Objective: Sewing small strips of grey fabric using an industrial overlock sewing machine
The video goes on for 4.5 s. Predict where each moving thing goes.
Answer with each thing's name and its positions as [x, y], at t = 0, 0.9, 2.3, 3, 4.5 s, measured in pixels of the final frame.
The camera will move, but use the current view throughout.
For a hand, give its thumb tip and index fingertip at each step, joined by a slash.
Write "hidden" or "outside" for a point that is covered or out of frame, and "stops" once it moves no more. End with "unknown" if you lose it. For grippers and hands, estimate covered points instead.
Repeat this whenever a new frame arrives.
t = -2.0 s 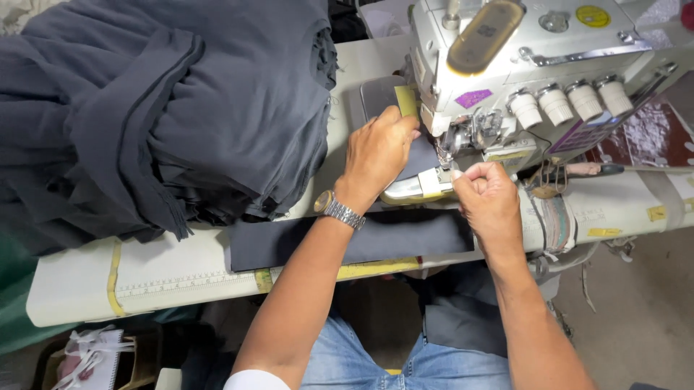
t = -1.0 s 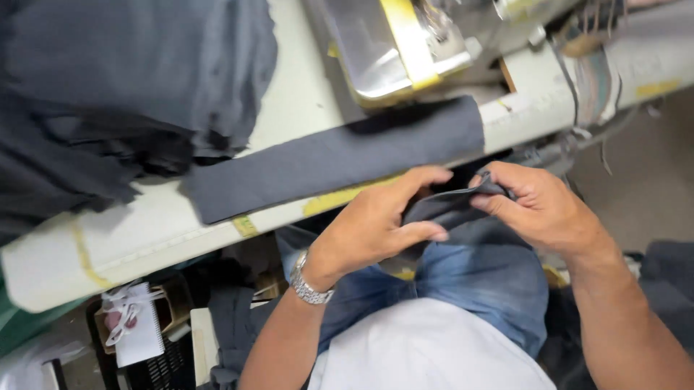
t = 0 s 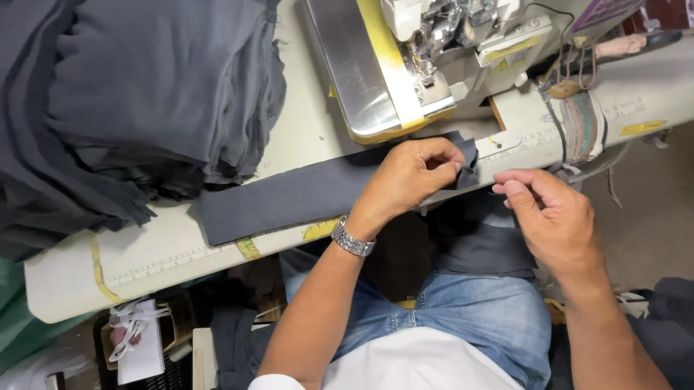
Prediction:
grey fabric strip: [331, 192] [393, 171] [392, 248] [425, 187] [416, 170]
left hand: [455, 167]/[461, 173] [252, 215]/[256, 185] [388, 224]/[387, 220] [413, 153]/[426, 146] [403, 140]/[411, 129]
right hand: [510, 183]/[497, 179] [469, 165]/[454, 151] [434, 237]/[412, 221] [460, 154]/[456, 149] [446, 191]/[479, 114]

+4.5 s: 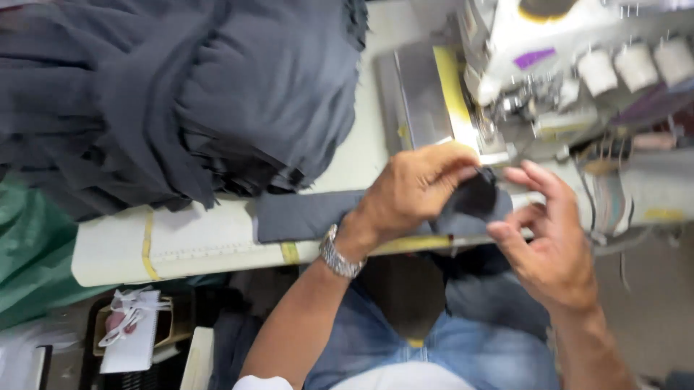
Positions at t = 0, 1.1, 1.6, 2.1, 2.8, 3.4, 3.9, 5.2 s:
grey fabric strip: [473, 200] [491, 304] [491, 304] [491, 304] [491, 304] [491, 304] [491, 304] hidden
grey fabric strip: [342, 213] [383, 212] [448, 214] [450, 258] [448, 281] [474, 247] [475, 162] [498, 284]
left hand: [470, 172]/[478, 165] [494, 216]/[498, 218] [294, 234]/[314, 200] [431, 249]/[436, 242] [457, 256]/[442, 253] [471, 213]/[472, 207] [481, 132]/[479, 131] [469, 296]/[470, 266]
right hand: [493, 224]/[531, 166] [546, 241]/[537, 233] unknown

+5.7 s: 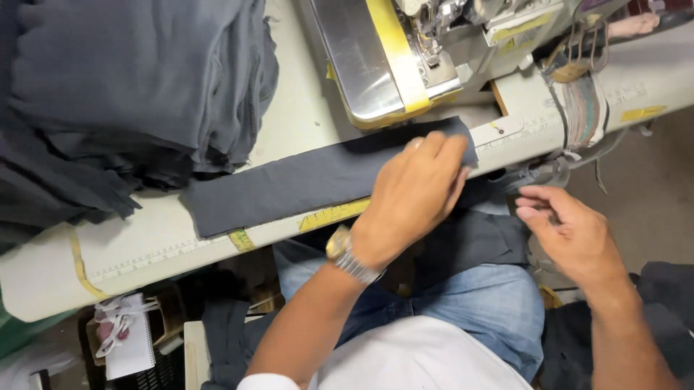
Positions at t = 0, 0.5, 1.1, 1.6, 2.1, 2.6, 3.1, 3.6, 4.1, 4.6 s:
grey fabric strip: [325, 179] [327, 177] [321, 177] [326, 182] [394, 224] [397, 239] [396, 228] [434, 158] [424, 99] [387, 33]
left hand: [460, 174]/[450, 164] [449, 156]/[451, 157] [431, 171]/[430, 140] [136, 223]/[125, 219] [415, 201]/[423, 200] [412, 212]/[398, 215] [409, 207]/[396, 206] [435, 124]/[428, 116] [425, 61]/[419, 62] outside
right hand: [525, 213]/[524, 193] [506, 153]/[490, 155] [436, 152]/[436, 154] [502, 137]/[510, 118] [441, 187]/[433, 189] [437, 212]/[425, 210] [442, 235]/[428, 201] [470, 128]/[462, 126] [461, 99]/[447, 90] [459, 92]/[436, 74]

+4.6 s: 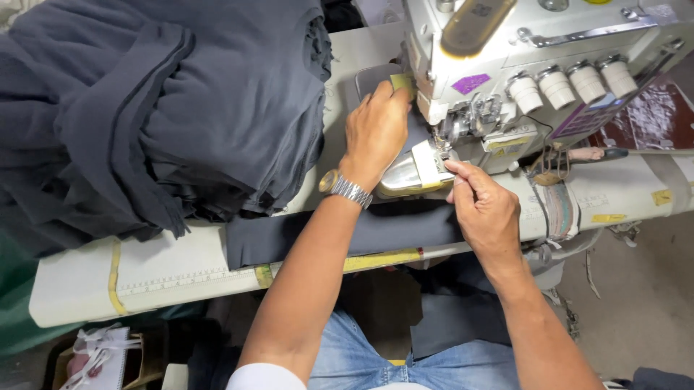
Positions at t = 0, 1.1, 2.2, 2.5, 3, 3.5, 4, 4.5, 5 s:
grey fabric strip: [412, 132] [455, 316] stops
grey fabric strip: [363, 231] [363, 231] [376, 232] [372, 266] [419, 278] [416, 273] [446, 183] [426, 156] [386, 93]
left hand: [407, 108]/[404, 107] [425, 290]/[428, 281] [223, 256]/[232, 231] [307, 263]/[323, 253] [433, 260]/[424, 260] [433, 264]/[426, 252] [452, 164]/[451, 162] [430, 133]/[425, 133] [380, 72]/[373, 82]
right hand: [462, 180]/[446, 165] [530, 313]/[535, 296] unknown

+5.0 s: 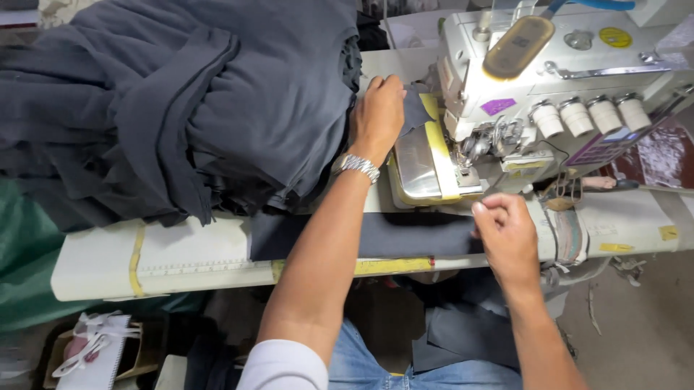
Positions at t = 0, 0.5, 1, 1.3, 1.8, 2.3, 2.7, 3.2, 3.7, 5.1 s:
grey fabric strip: [410, 110] [475, 302] [522, 264] [517, 307] [466, 329] stops
grey fabric strip: [374, 234] [374, 234] [374, 234] [374, 234] [374, 234] [373, 234] [376, 233] [371, 229] [397, 237] [432, 273]
left hand: [406, 91]/[399, 99] [460, 308]/[463, 278] [470, 296]/[471, 296] [448, 301]/[446, 301] [474, 247]/[471, 237] [476, 239]/[473, 235] [471, 241]/[475, 244] [456, 254]/[458, 239] [225, 237]/[230, 224] [427, 248]/[423, 246]
right hand: [478, 206]/[487, 204] [504, 295]/[498, 290] [570, 247]/[583, 251] [598, 299]/[588, 308] [522, 299]/[521, 285] [515, 258]/[506, 254] [518, 243]/[508, 240] [468, 246]/[467, 238] [503, 239]/[501, 243] [447, 301]/[444, 259]

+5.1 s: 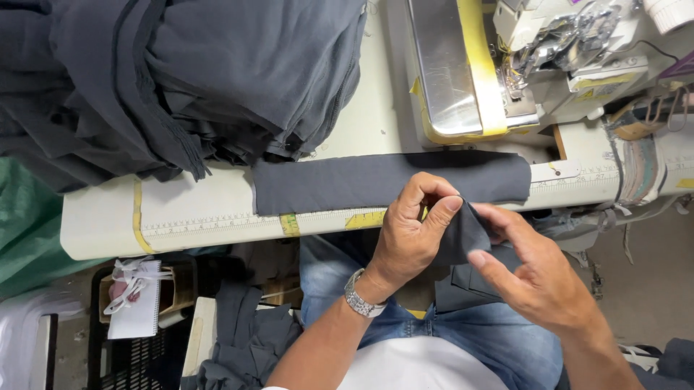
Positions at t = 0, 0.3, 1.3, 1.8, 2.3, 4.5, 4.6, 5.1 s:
grey fabric strip: [462, 233] [462, 242] [503, 126] [474, 57] [425, 93] [472, 286] stops
grey fabric strip: [385, 182] [385, 182] [385, 182] [385, 182] [385, 182] [456, 237] [471, 248] [457, 245]
left hand: [455, 200]/[450, 198] [453, 204]/[450, 202] [497, 85]/[506, 90] [467, 27]/[464, 25] [435, 50]/[448, 44] [445, 220]/[453, 218] [473, 223]/[474, 220] [471, 220]/[473, 213]
right hand: [477, 258]/[474, 209] [489, 230]/[476, 222] [529, 136]/[519, 123] [529, 133]/[515, 108] [539, 187]/[539, 156] [490, 218]/[486, 214] [493, 226]/[487, 219] [486, 238]/[470, 223]

